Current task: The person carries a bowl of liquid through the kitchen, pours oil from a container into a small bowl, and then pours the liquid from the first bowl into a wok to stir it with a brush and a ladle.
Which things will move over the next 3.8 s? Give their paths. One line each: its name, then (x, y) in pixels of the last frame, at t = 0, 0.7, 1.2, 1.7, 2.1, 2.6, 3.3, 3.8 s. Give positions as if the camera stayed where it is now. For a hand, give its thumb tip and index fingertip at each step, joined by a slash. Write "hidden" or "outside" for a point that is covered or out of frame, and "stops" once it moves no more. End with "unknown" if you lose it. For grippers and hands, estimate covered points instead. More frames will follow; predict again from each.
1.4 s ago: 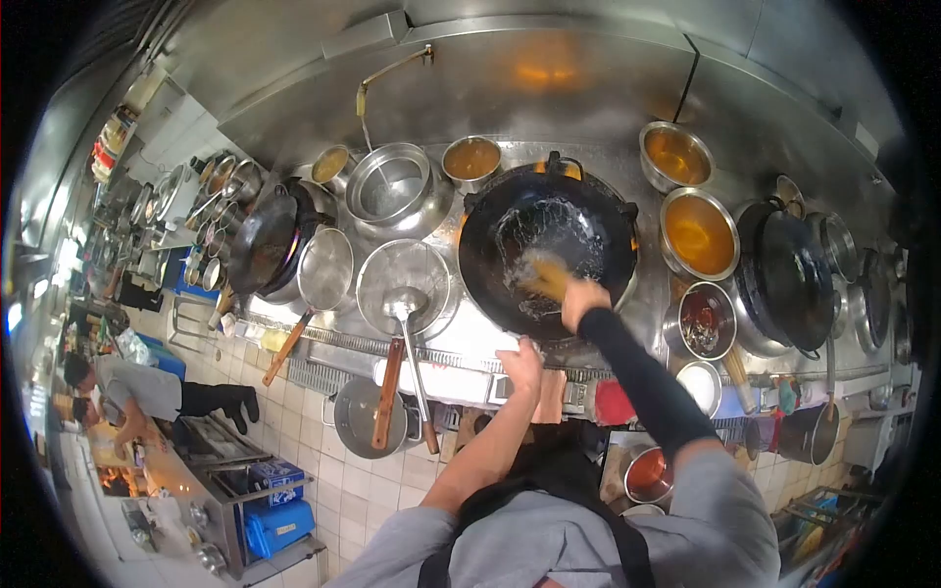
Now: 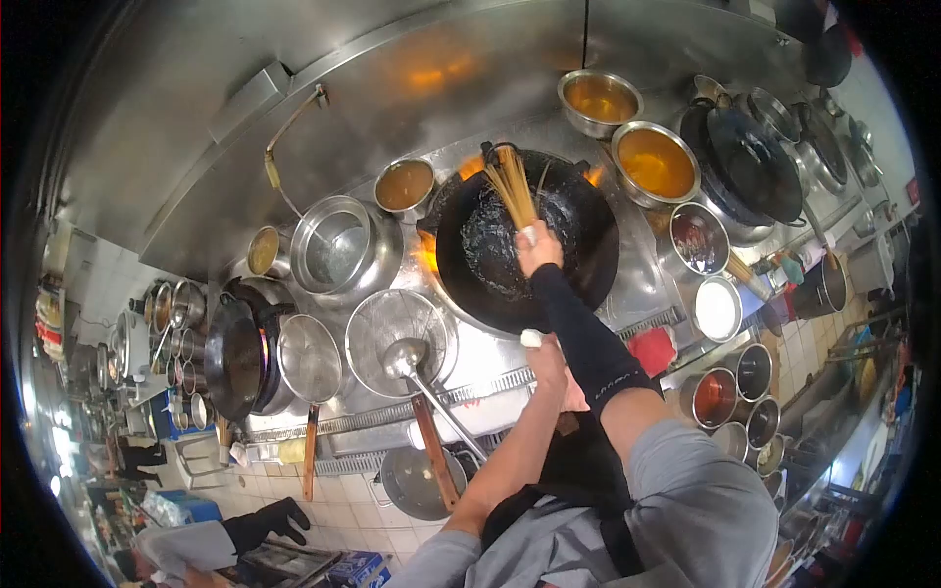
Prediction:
large black wok: (526, 244) (520, 252) (521, 254) (524, 255) (531, 249) (542, 248) (562, 279) (619, 246)
bamboo wok brush: (516, 196) (506, 230) (513, 209) (610, 265) (535, 285) (504, 276) (690, 341) (656, 305)
left hand: (550, 337)/(547, 334) (548, 336)/(548, 335) (549, 335)/(551, 335) (552, 333)/(553, 334) (553, 335)/(555, 338) (549, 333)/(551, 326) (530, 370)/(529, 373) (579, 338)/(561, 328)
right hand: (520, 235)/(532, 227) (523, 252)/(531, 247) (527, 237)/(531, 230) (625, 276)/(619, 264) (555, 310)/(554, 300) (509, 300)/(508, 300) (705, 373)/(700, 357) (652, 309)/(647, 311)

